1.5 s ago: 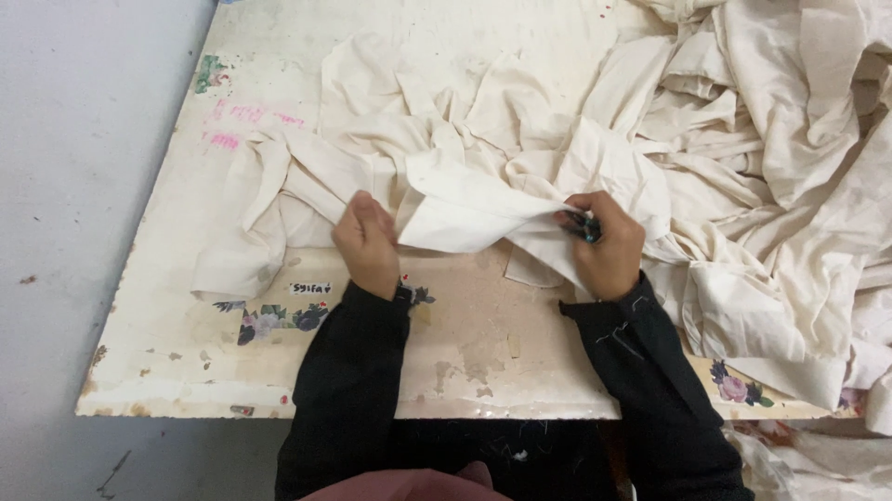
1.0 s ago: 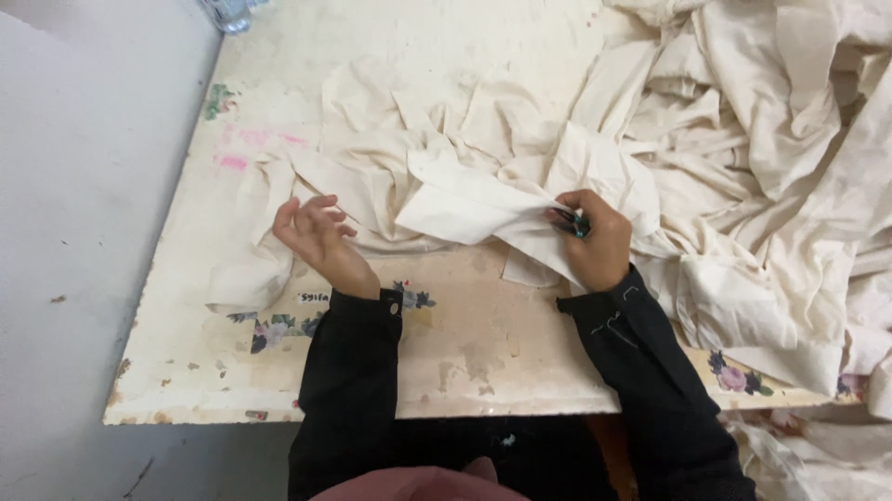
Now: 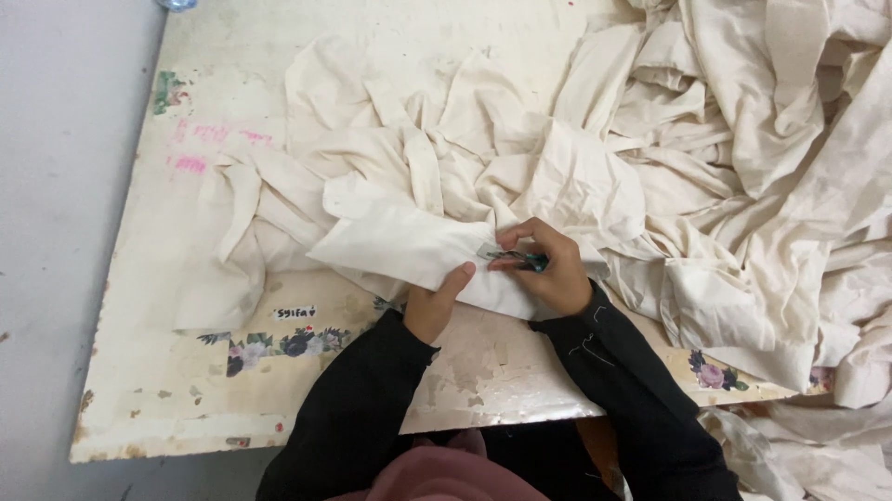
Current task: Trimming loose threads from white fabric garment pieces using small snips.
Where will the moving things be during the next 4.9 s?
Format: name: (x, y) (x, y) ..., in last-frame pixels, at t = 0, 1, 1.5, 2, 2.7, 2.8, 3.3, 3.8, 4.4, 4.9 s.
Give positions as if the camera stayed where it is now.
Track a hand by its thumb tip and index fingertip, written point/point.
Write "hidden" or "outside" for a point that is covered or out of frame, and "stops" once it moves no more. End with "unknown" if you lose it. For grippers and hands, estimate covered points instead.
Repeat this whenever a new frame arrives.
cream shirt with neck label: (418, 202) (414, 214) (419, 211) (420, 205) (431, 205) (433, 200) (413, 202) (408, 186) (417, 196) (432, 215)
small black thread snips: (520, 259) (571, 252) (558, 256) (591, 285) (566, 283) (562, 277) (594, 265) (558, 240) (590, 200) (724, 128)
left hand: (472, 262)/(452, 230) (473, 261)/(460, 235) (534, 280)/(505, 260) (433, 270)/(432, 251) (497, 301)/(480, 260) (459, 285)/(451, 264) (368, 253)/(401, 196) (439, 215)/(447, 177) (335, 120)/(341, 135) (210, 132)/(245, 147)
right hand: (488, 268)/(495, 240) (526, 246)/(527, 239) (517, 263)/(513, 243) (573, 300)/(559, 266) (543, 257)/(536, 255) (537, 254)/(533, 250) (555, 259)/(556, 273) (513, 254)/(512, 242) (545, 224)/(543, 209) (699, 119)/(693, 113)

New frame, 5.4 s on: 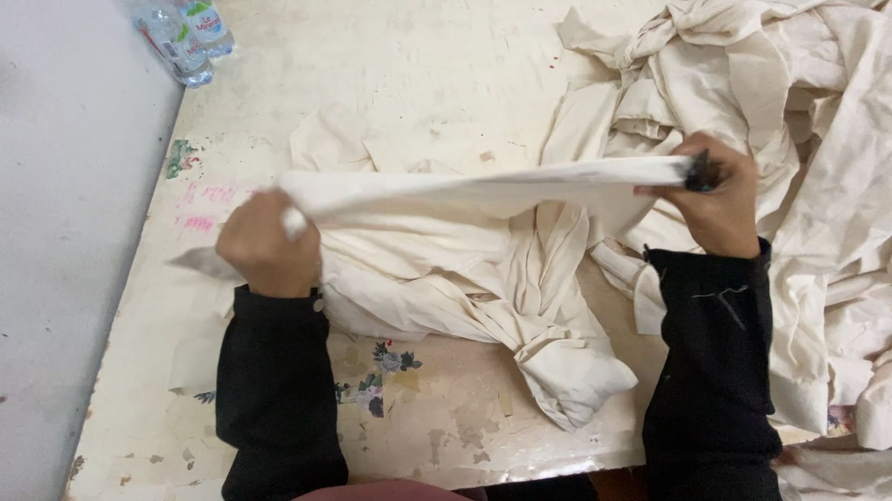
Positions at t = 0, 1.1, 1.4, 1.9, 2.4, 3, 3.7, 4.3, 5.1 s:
cream shirt with neck label: (425, 250) (407, 237) (409, 232) (412, 229) (408, 263) (435, 212) (455, 235) (419, 249) (445, 253)
small black thread snips: (701, 173) (600, 214) (650, 193) (651, 215) (591, 343) (807, 235) (499, 278) (450, 292) (579, 238)
left hand: (310, 233)/(292, 231) (501, 259)/(499, 258) (490, 247)/(489, 250) (493, 264)/(476, 239) (379, 366)/(362, 296) (393, 304)/(377, 282) (343, 249)/(337, 241) (315, 268)/(364, 249) (408, 248)/(403, 232)
right hand: (643, 180)/(674, 167) (546, 214)/(539, 209) (585, 192)/(578, 181) (603, 205)/(602, 187) (588, 355)/(561, 342) (792, 201)/(784, 193) (494, 281)/(492, 259) (432, 296)/(436, 258) (534, 228)/(530, 214)

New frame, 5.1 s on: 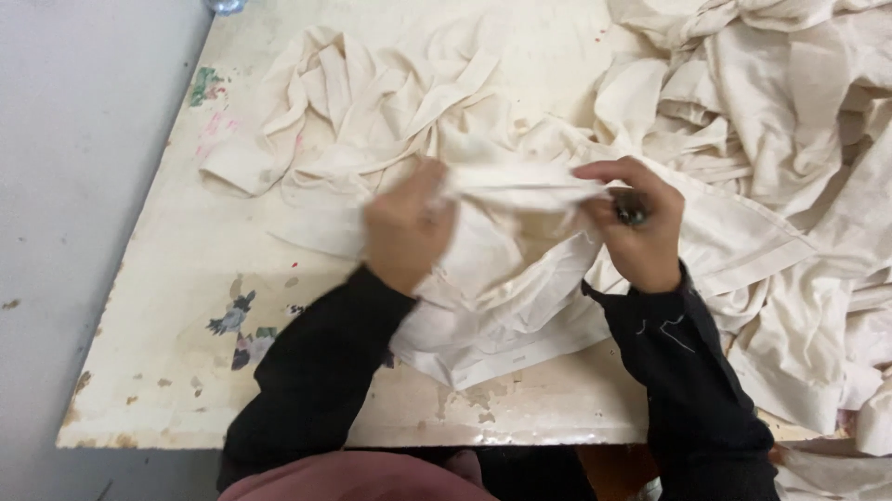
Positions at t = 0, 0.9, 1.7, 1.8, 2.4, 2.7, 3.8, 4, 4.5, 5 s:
cream shirt with neck label: (488, 209) (533, 196) (535, 191) (532, 209) (532, 206) (536, 197) (542, 200) (546, 196) (545, 201) (450, 231)
small black thread snips: (629, 209) (615, 205) (624, 222) (604, 208) (595, 223) (596, 220) (579, 230) (564, 235) (623, 206) (686, 194)
left hand: (451, 199)/(449, 181) (545, 242)/(536, 230) (540, 240)/(561, 221) (534, 231)/(557, 194) (530, 218)/(538, 163) (523, 207)/(501, 227) (513, 212)/(516, 221) (523, 213)/(521, 224) (522, 232)/(504, 199) (256, 290)/(224, 269)
right hand: (582, 194)/(580, 179) (557, 210)/(553, 204) (575, 217)/(583, 165) (577, 215)/(576, 178) (553, 231)/(555, 208) (551, 220)/(550, 219) (555, 241)/(568, 209) (548, 241)/(556, 227) (576, 215)/(602, 186) (652, 184)/(657, 176)

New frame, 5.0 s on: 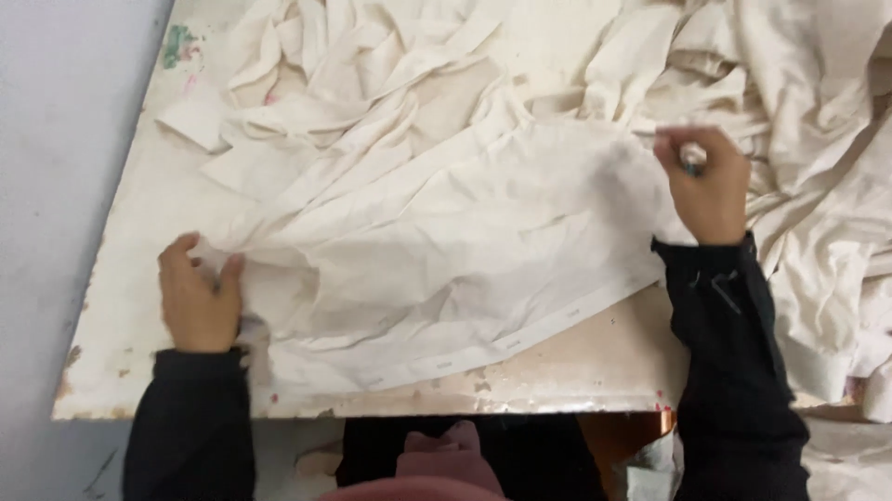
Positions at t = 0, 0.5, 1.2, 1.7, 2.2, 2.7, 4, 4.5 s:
cream shirt with neck label: (439, 202) (421, 212) (486, 248) (537, 269) (525, 133) (519, 224) (543, 195) (557, 211)
small black thread snips: (690, 159) (679, 132) (628, 211) (608, 214) (588, 218) (567, 221) (434, 218) (436, 292)
left hand: (240, 266)/(204, 244) (230, 269)/(232, 263) (408, 283)/(374, 268) (289, 191)/(300, 205) (235, 148)/(258, 175) (450, 233)/(443, 193) (379, 115)/(389, 125) (348, 140)/(336, 138)
right hand: (654, 149)/(660, 140) (652, 113)/(662, 118) (589, 213)/(617, 187) (822, 192)/(838, 183) unknown

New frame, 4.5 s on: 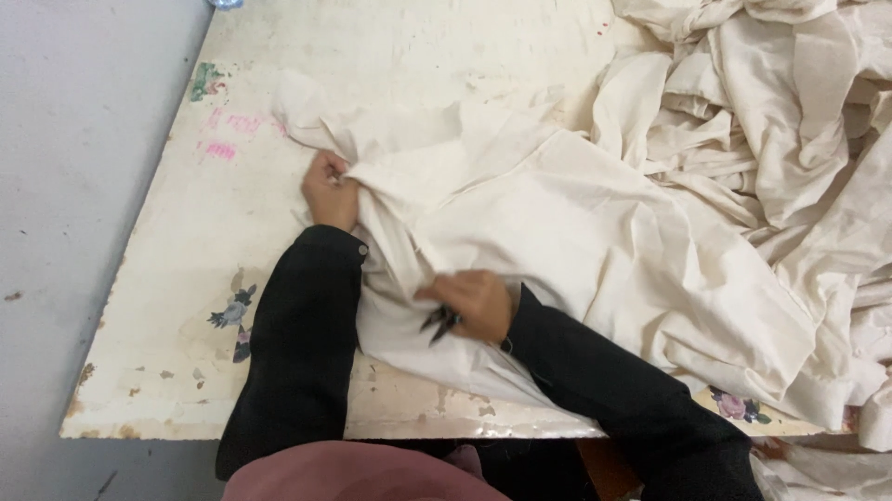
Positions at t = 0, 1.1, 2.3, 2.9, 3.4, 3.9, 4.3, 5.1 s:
cream shirt with neck label: (557, 244) (566, 239) (579, 237) (572, 241) (567, 228) (559, 224) (573, 230) (501, 281)
small black thread snips: (440, 321) (540, 209) (517, 300) (513, 303) (473, 245) (452, 243) (457, 242) (564, 188)
left hand: (357, 173)/(346, 172) (494, 229)/(454, 174) (470, 251)/(463, 254) (459, 250)/(459, 260) (439, 239)/(447, 253) (440, 244)/(448, 249) (430, 245)/(440, 251) (288, 318)/(253, 297)
right hand: (426, 318)/(414, 293) (540, 222)/(536, 194) (492, 277)/(487, 271) (489, 281)/(485, 275) (474, 254)/(476, 238) (459, 244)/(463, 246) (469, 244)/(468, 247) (533, 187)/(538, 178)

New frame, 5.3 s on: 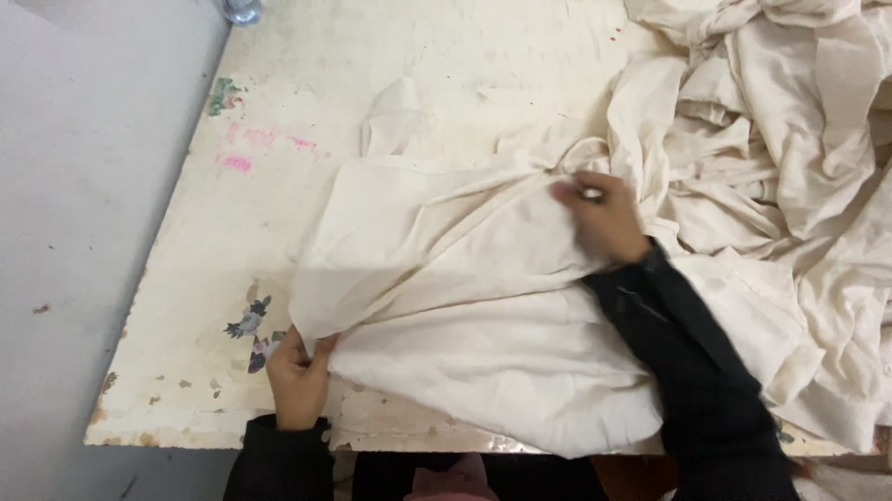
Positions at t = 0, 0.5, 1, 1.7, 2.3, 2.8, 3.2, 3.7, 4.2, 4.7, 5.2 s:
cream shirt with neck label: (509, 292) (539, 280) (577, 223) (536, 271) (558, 280) (563, 263) (567, 284) (603, 307) (597, 296) stops
small black thread snips: (588, 192) (743, 199) (646, 218) (517, 241) (610, 224) (555, 213) (567, 228) (489, 283) (483, 294) stops
left hand: (333, 333)/(325, 312) (354, 232)/(351, 199) (373, 349)/(363, 350) (466, 257)/(463, 257) (469, 258)/(471, 236) (395, 222)/(381, 218) (375, 221)/(376, 232) (411, 248)/(412, 256) (432, 263)/(430, 265) (424, 258)/(423, 263) (426, 264)/(423, 269)
right hand: (554, 188)/(560, 198) (720, 193)/(738, 212) outside (488, 252)/(484, 219) (563, 223)/(555, 229) (557, 226)/(550, 212) (574, 232)/(566, 221) (466, 277)/(464, 259) (454, 287)/(462, 284) (462, 283)/(459, 278) (455, 280)/(460, 277)

